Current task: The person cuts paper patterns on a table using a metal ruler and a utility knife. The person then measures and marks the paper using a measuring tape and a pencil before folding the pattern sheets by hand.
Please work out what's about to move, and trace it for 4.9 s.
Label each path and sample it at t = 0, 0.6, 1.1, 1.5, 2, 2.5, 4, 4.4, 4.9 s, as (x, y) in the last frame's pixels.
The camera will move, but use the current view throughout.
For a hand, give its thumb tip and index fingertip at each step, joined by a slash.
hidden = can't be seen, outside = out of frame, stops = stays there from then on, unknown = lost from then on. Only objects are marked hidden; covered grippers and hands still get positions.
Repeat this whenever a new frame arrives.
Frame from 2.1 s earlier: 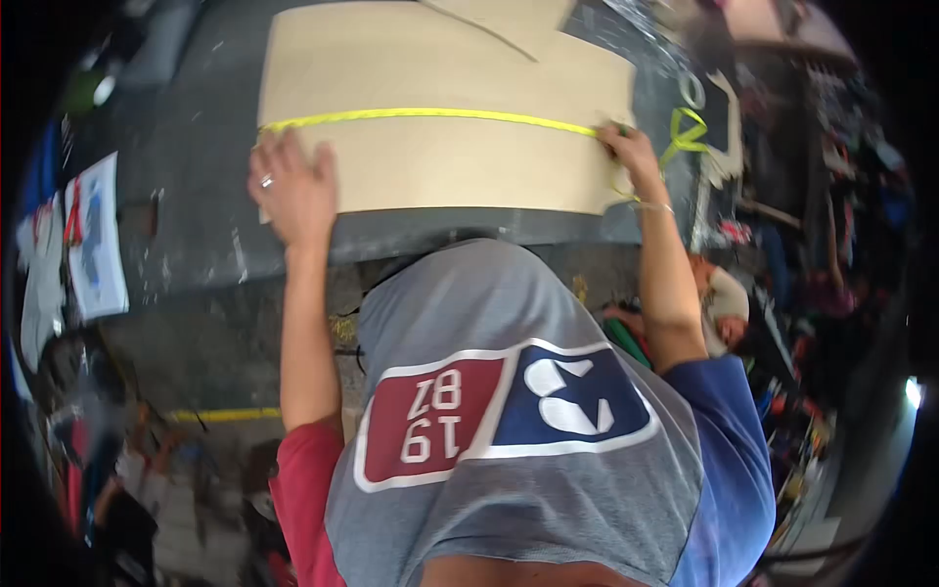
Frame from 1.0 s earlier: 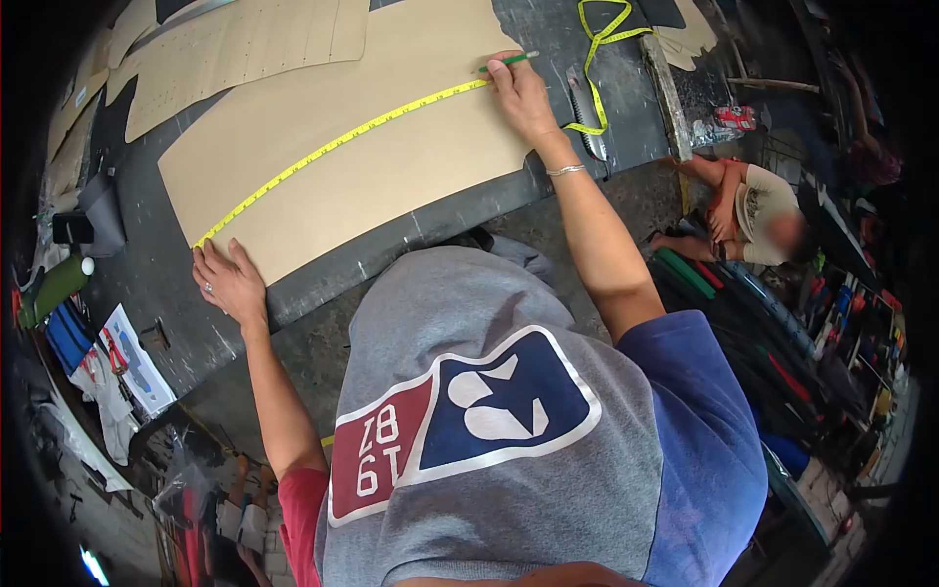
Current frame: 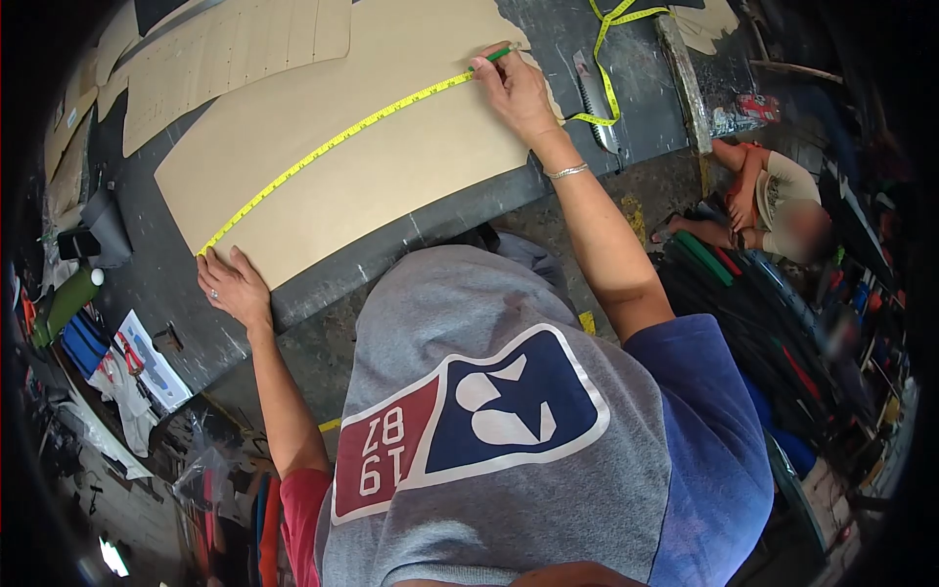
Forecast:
large tan paper sheet: (352, 150) (352, 150) (352, 150) (352, 150) (325, 125) (316, 154) (351, 148) stops
yellow measuring tape: (425, 92) (434, 94) outside (615, 9) stops
green pencil: (494, 56) (484, 89) (378, 57) (295, 46) hidden hidden (521, 39) stops
tan pattern piece with marked lines: (235, 56) (235, 56) (235, 56) (202, 44) (206, 28) (218, 19) hidden hidden hidden
left hand: (235, 249)/(206, 251) (227, 256)/(189, 263) (231, 330)/(248, 310) (233, 313)/(245, 297) (228, 268)/(235, 251) (218, 310)/(220, 293) (336, 200)/(275, 171) (344, 203)/(277, 171) (345, 203)/(279, 171)
right hand: (474, 63)/(481, 62) (455, 89)/(456, 73) outside (291, 77)/(281, 64) (343, 1)/outside outside (401, 180)/(377, 131) (413, 202)/(379, 134) (412, 202)/(380, 135)

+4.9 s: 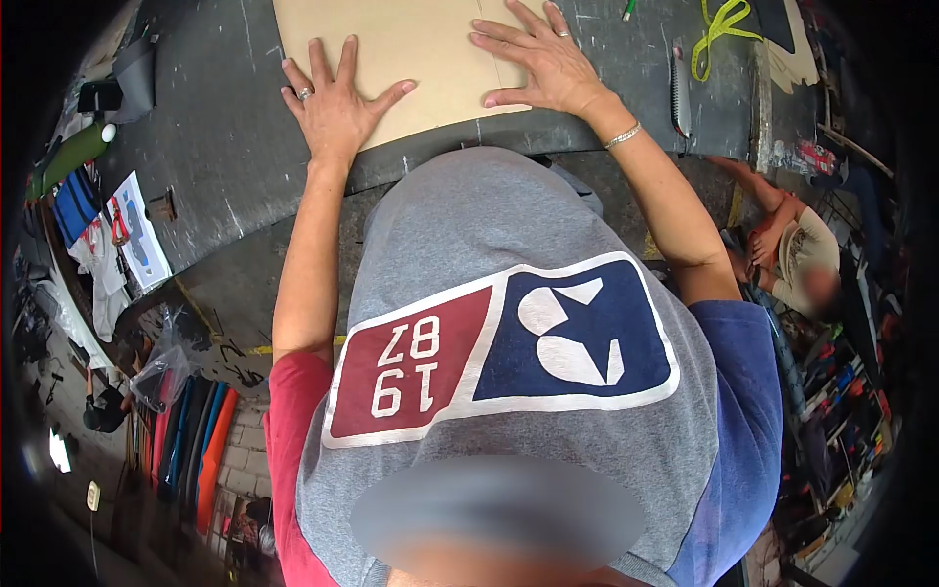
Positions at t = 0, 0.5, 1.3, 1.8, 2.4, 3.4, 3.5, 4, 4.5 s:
large tan paper sheet: (418, 53) (420, 55) (422, 56) (421, 58) hidden (415, 32) (417, 31) (423, 31) (428, 32)

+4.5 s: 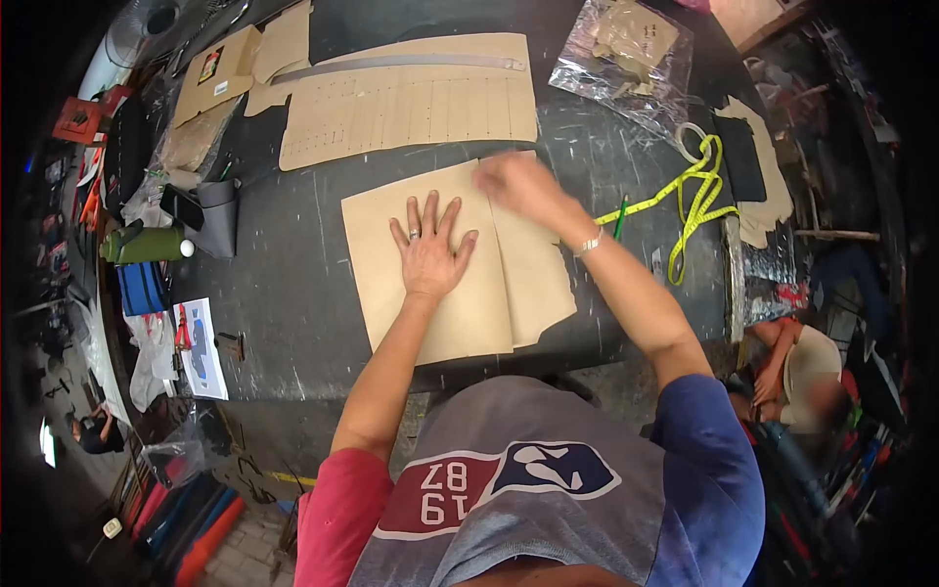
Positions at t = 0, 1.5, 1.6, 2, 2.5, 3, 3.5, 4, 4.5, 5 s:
large tan paper sheet: (462, 261) (459, 281) stops
long metal ruler: (403, 60) (511, 4) outside (543, 159) (481, 284) (492, 308) (497, 312) (500, 307) (500, 299) (500, 298)
utility knife: (657, 299) (657, 299) (657, 299) (657, 299) (657, 299) (655, 292) (587, 388) (532, 384) (546, 373) (546, 374)
tan pattern piece with marked lines: (411, 103) (482, 75) (514, 65) (577, 119) hidden hidden hidden hidden hidden hidden
right hand: (479, 183)/(480, 180) (553, 17)/(558, 2) (584, 14)/outside (583, 211)/(587, 184) (497, 398)/(521, 386) (649, 308)/(672, 294) (564, 391)/(570, 386) (517, 387)/(519, 393) (522, 379)/(525, 386) (521, 379)/(525, 386)

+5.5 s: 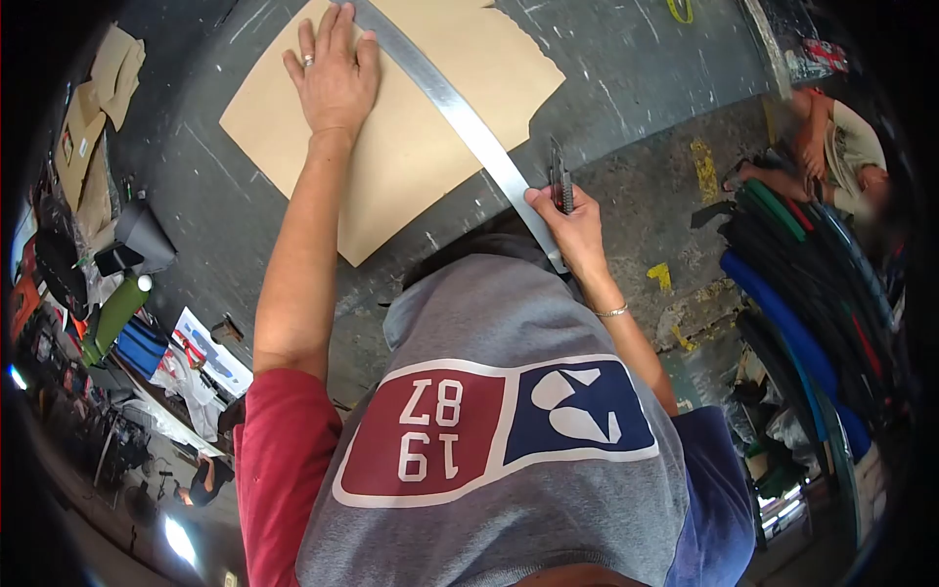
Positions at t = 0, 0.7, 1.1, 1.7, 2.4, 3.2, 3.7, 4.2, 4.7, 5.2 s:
long metal ruler: (462, 120) (464, 120) (451, 101) (445, 97) (453, 98) (452, 96) (467, 115) (448, 97) (458, 103) (443, 90)
utility knife: (560, 179) (560, 179) (562, 180) (564, 184) (557, 121) outside (396, 15) (503, 128) (607, 112) (622, 38)
tan paper offcut strip: hidden hidden hidden hidden hidden hidden hidden hidden (478, 40) (458, 24)
right hand: (527, 193)/(538, 201) (529, 189)/(539, 204) (530, 188)/(541, 205) (530, 188)/(540, 204) (539, 146)/(555, 100) (363, 15)/outside (404, 60)/(381, 10) (504, 173)/(487, 121) (604, 152)/(607, 104) (466, 80)/(537, 34)

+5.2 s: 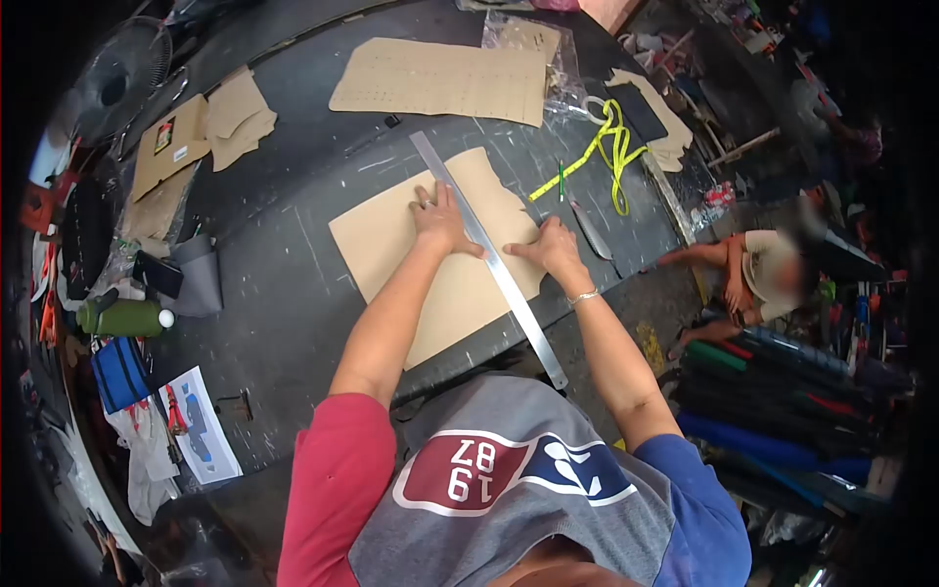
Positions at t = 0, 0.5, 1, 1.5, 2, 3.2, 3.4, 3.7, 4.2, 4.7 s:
tan paper offcut strip: (506, 217) (508, 217) (513, 229) (539, 259) (525, 365) (300, 512) hidden hidden hidden hidden
left hand: (478, 260)/(443, 186) (481, 217)/(440, 173) (504, 200)/(488, 153) (544, 218)/(544, 183) (547, 346)/(546, 318) (303, 516)/(296, 505) (218, 504)/(226, 509) (131, 496)/(144, 492) (143, 473)/(137, 475) (383, 444)/(372, 430)
right hand: (509, 251)/(546, 228) (508, 249)/(543, 216) (518, 248)/(541, 224) (570, 250)/(570, 241) (552, 344)/(540, 324) (363, 458)/(367, 457) (333, 465)/(342, 463) (291, 478)/(300, 478) (308, 470)/(318, 469) (498, 408)/(509, 405)

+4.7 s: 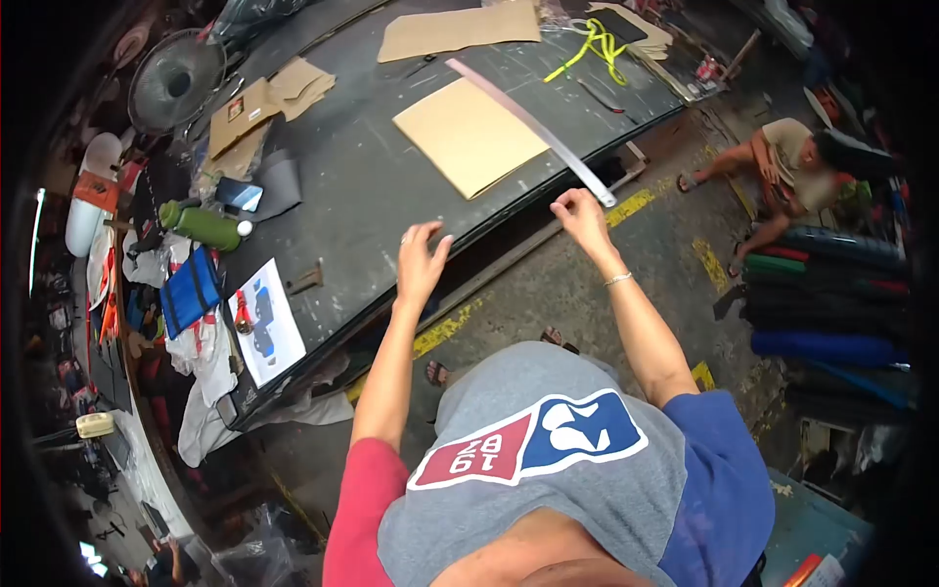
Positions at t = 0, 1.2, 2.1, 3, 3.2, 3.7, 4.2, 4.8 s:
large tan paper sheet: (469, 136) (473, 123) (477, 128) (459, 113) (457, 149) (483, 162) (492, 151) (481, 141)
left hand: (449, 238)/(438, 225) (474, 169)/(473, 155) (468, 178)/(469, 155) (386, 119)/(369, 122) (377, 129)/(354, 129) (404, 135)/(389, 131) (420, 150)/(407, 143) (503, 120)/(472, 106)
right hand: (553, 207)/(562, 204) (599, 157)/(600, 149) (531, 150)/(528, 147) (540, 183)/(530, 176) (548, 188)/(539, 184) (556, 199)/(540, 200) (539, 154)/(524, 139) (530, 108)/(527, 109)

